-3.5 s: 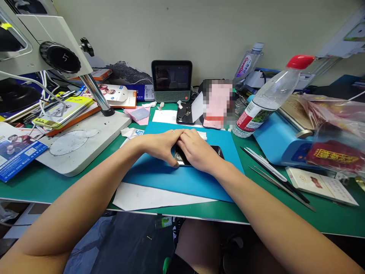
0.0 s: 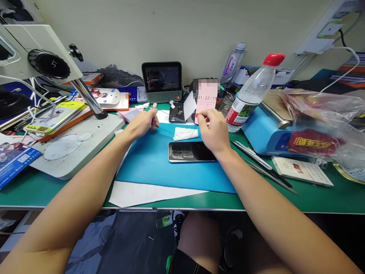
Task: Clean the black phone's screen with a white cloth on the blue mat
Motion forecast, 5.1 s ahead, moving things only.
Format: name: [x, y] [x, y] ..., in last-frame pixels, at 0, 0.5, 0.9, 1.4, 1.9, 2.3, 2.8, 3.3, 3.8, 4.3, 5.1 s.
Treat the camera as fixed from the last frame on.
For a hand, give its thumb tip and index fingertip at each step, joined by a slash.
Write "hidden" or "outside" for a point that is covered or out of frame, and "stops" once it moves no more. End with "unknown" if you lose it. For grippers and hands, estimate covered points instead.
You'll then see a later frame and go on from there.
white cloth: [186, 134] [183, 134] [196, 121] [172, 140] [173, 145] [167, 157] [167, 153] [197, 146] [170, 147] [200, 154] [212, 161]
clear glass screen protector: [176, 122] [164, 131] stops
left hand: [157, 109]/[158, 127] [148, 111]/[147, 127] [174, 135]/[168, 124] [166, 134]/[165, 132] [165, 134]/[163, 133] [167, 134]/[164, 134] [166, 133]/[163, 132] [160, 121]/[159, 124] [166, 132]/[167, 133] [185, 158]/[186, 139] [181, 166]/[190, 145]
right hand: [201, 116]/[197, 119] [193, 132]/[191, 136] [205, 115]/[202, 117] [184, 134]/[183, 137] [158, 172]/[169, 144] [156, 198]/[166, 159] [143, 195]/[161, 154] [191, 174]/[201, 144] [146, 183]/[166, 145] [189, 185]/[195, 153] [202, 195]/[205, 162]

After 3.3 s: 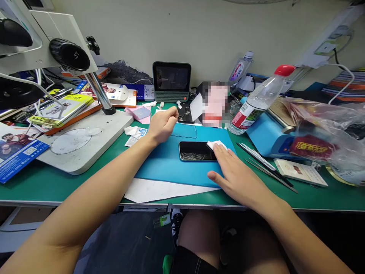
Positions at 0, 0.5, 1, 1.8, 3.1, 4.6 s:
white cloth: [217, 146] [190, 146] [220, 154] [230, 162] [220, 145] [225, 158]
left hand: [175, 121]/[174, 123] [180, 131]/[181, 133] [200, 158]/[197, 139] [194, 165]/[202, 145] [194, 166]/[204, 145] [189, 140]/[200, 127]
right hand: [206, 173]/[212, 145] [165, 180]/[179, 144] [205, 184]/[207, 153] [217, 193]/[217, 162] [203, 163]/[208, 144] [212, 185]/[216, 158]

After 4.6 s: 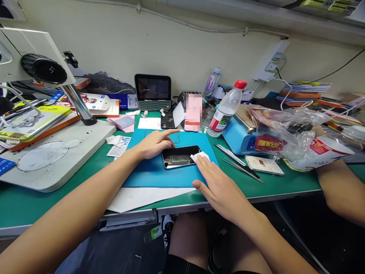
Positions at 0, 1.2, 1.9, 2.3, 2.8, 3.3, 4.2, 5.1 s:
white cloth: [201, 158] [172, 161] [195, 146] [168, 149] [166, 161] [195, 149] [169, 159] [168, 149]
left hand: [169, 144]/[180, 132] [172, 135]/[179, 128] [172, 136]/[180, 129] [169, 137]/[178, 125] [170, 142]/[179, 146] [169, 140]/[178, 144] [168, 138]/[178, 137] [169, 138]/[179, 138]
right hand: [191, 183]/[195, 159] [149, 199]/[161, 163] [188, 163]/[191, 146] [143, 174]/[153, 145] [147, 201]/[159, 164] [189, 168]/[192, 148] [149, 198]/[160, 162] [149, 175]/[156, 146]

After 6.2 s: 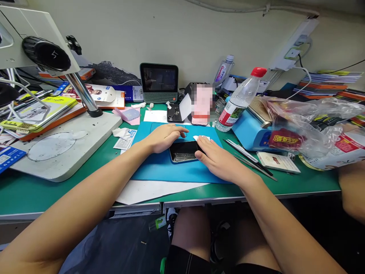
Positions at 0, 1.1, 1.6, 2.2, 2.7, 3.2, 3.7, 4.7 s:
white cloth: [201, 139] [209, 152] [195, 139] [182, 156] [182, 148] [204, 145] [179, 142] [195, 138]
left hand: [178, 132]/[188, 134] [177, 131]/[187, 134] [176, 130]/[186, 130] [174, 129]/[184, 131] [175, 130]/[185, 132] [174, 130]/[184, 132] [174, 129]/[184, 131] [174, 127]/[184, 123]
right hand: [193, 154]/[193, 137] [200, 176]/[200, 150] [181, 157]/[188, 137] [169, 197]/[176, 159] [162, 178]/[175, 148] [195, 164]/[196, 143] [154, 165]/[168, 139] [178, 154]/[184, 138]

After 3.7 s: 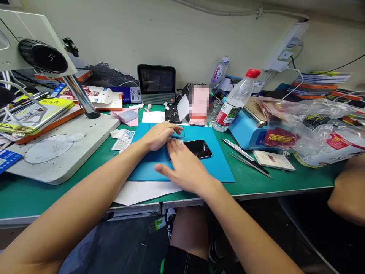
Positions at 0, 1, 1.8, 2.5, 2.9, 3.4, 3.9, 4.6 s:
white cloth: [177, 142] [193, 138] [182, 155] [191, 142] [177, 147] [205, 146] [215, 133] [218, 140]
clear glass screen protector: [168, 132] [168, 132] [168, 132] [168, 132] [168, 132] [168, 132] [168, 132] [184, 133]
left hand: [173, 130]/[182, 131] [172, 128]/[182, 124] [172, 128]/[181, 124] [171, 134]/[180, 124] [166, 136]/[169, 121] [171, 137]/[167, 123] [170, 135]/[169, 122] [184, 136]/[181, 124]
right hand: [152, 166]/[167, 140] [176, 154]/[182, 138] [166, 190]/[171, 158] [169, 155]/[180, 138] [155, 179]/[165, 148] [208, 161]/[199, 148] [207, 132]/[202, 116] [196, 139]/[193, 117]

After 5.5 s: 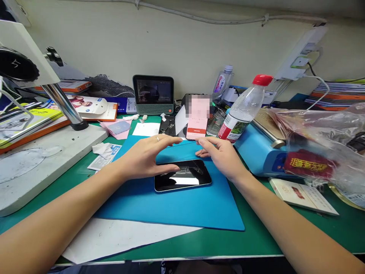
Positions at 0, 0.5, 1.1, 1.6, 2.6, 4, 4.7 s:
clear glass screen protector: [179, 151] [181, 152] [183, 153] [189, 169] [184, 171] stops
left hand: [177, 166]/[182, 141] [177, 169]/[185, 142] [176, 167]/[181, 143] [175, 181]/[180, 155] [159, 165]/[161, 165] [157, 168]/[157, 166] [158, 168]/[157, 167]
right hand: [198, 138]/[193, 140] [200, 137]/[195, 141] [200, 136]/[194, 141] [204, 178]/[197, 139] [205, 183]/[194, 150] [204, 185]/[193, 154] [205, 187]/[192, 155]

